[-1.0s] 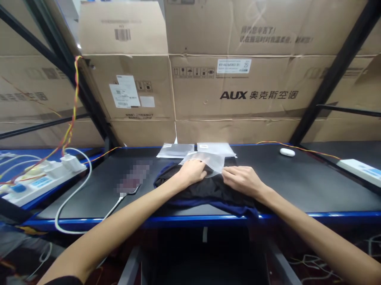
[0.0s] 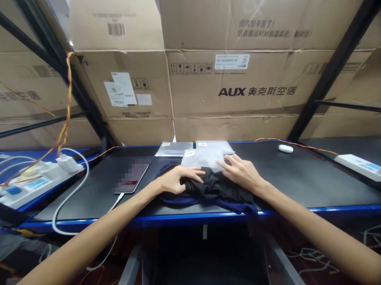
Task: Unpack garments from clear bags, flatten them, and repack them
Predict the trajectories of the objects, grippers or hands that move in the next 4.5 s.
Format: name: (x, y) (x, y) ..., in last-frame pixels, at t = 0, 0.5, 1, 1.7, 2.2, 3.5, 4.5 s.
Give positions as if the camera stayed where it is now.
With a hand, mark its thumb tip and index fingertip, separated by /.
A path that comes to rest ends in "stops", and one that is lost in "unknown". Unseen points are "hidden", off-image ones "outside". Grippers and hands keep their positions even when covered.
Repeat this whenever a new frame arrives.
translucent plastic bag with label: (203, 158) (208, 148) (210, 147) stops
black underwear: (204, 180) (204, 179) (203, 175) (206, 174) (214, 167) (207, 170) (203, 169)
left hand: (182, 186)/(204, 184) (180, 184)/(202, 184) (189, 175)/(205, 169) (193, 180)/(214, 170) (209, 170)/(211, 165) (189, 175)/(185, 177) (180, 153)/(177, 158)
right hand: (224, 168)/(217, 162) (226, 155)/(219, 156) (227, 154)/(220, 147) (236, 168)/(229, 163) (237, 176)/(228, 169) stops

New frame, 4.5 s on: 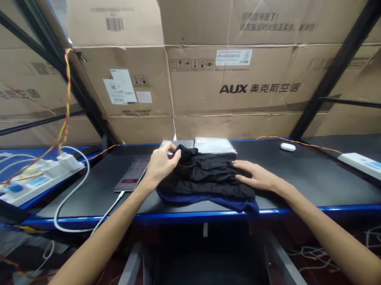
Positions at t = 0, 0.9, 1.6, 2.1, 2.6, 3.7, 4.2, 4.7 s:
black underwear: (204, 168) (205, 169) (203, 173) (205, 173) (207, 170) (205, 176) stops
left hand: (180, 152)/(177, 156) (176, 166)/(181, 162) (164, 185)/(169, 190) (182, 166)/(186, 163) (190, 150)/(187, 155) (197, 180)/(202, 164) (197, 181)/(202, 165) (171, 156)/(182, 148)
right hand: (237, 177)/(230, 166) (237, 172)/(233, 169) (247, 193)/(245, 195) (237, 166)/(233, 160) (234, 151)/(238, 156) (215, 182)/(208, 165) stops

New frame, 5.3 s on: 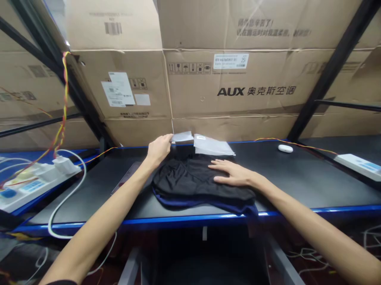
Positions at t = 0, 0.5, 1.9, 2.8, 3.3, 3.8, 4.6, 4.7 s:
translucent plastic bag with label: (182, 139) (207, 159) (205, 157) (203, 154) (202, 156) (202, 155) (205, 154) (206, 154)
black underwear: (183, 142) (210, 159) (209, 156) (206, 154) (204, 156) (204, 156) (206, 159) (206, 160)
left hand: (168, 143)/(174, 136) (197, 167)/(206, 159) (186, 168)/(187, 168) (183, 165)/(188, 169) (174, 159)/(182, 161) (179, 157)/(184, 158) (203, 163)/(207, 153) (201, 161)/(207, 157)
right hand: (215, 181)/(208, 167) (223, 172)/(221, 174) (191, 171)/(194, 171) (201, 167)/(202, 169) (224, 163)/(226, 166) stops

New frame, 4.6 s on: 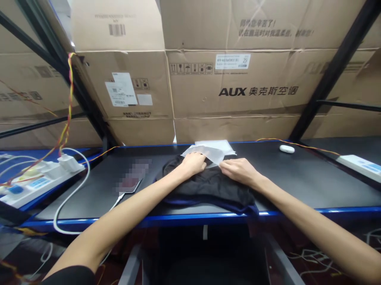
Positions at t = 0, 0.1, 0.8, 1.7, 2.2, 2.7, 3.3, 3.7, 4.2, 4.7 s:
translucent plastic bag with label: (207, 154) (207, 153) (212, 149) stops
black underwear: (207, 159) (207, 160) (212, 179) (211, 177) (211, 175) (208, 169) (211, 172) (212, 169) (225, 173) (223, 174)
left hand: (204, 162)/(208, 153) (202, 161)/(208, 157) (188, 180)/(210, 178) (190, 179)/(208, 175) (188, 176)/(207, 172) (191, 168)/(204, 159) (191, 178)/(213, 165) (196, 170)/(208, 168) (220, 179)/(222, 170) (227, 172)/(223, 171)
right hand: (222, 167)/(224, 169) (223, 165)/(225, 168) (230, 158)/(230, 159) (216, 158)/(215, 157) (214, 162)/(211, 158) (216, 156)/(212, 155) (234, 167)/(227, 165) (235, 172)/(227, 168) (240, 161)/(233, 161) (234, 176)/(227, 166)

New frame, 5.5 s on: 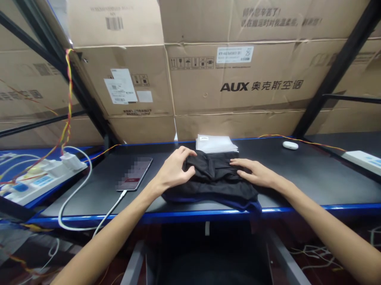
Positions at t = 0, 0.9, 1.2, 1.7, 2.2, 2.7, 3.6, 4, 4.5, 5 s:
black underwear: (210, 168) (204, 169) (205, 169) (206, 171) (206, 173) (207, 173) (210, 171) (209, 174) stops
left hand: (193, 168)/(197, 158) (165, 164)/(168, 158) (171, 159)/(180, 149) (179, 164)/(181, 163) (170, 186)/(174, 186) (187, 165)/(191, 160) (195, 149)/(196, 152) (204, 167)/(207, 157) unknown
right hand: (238, 172)/(229, 165) (238, 172)/(229, 165) (238, 173)/(228, 164) (234, 173)/(232, 172) (244, 192)/(241, 191) (240, 166)/(235, 159) (232, 154)/(241, 158) (222, 156)/(219, 155) (213, 175)/(209, 160) unknown

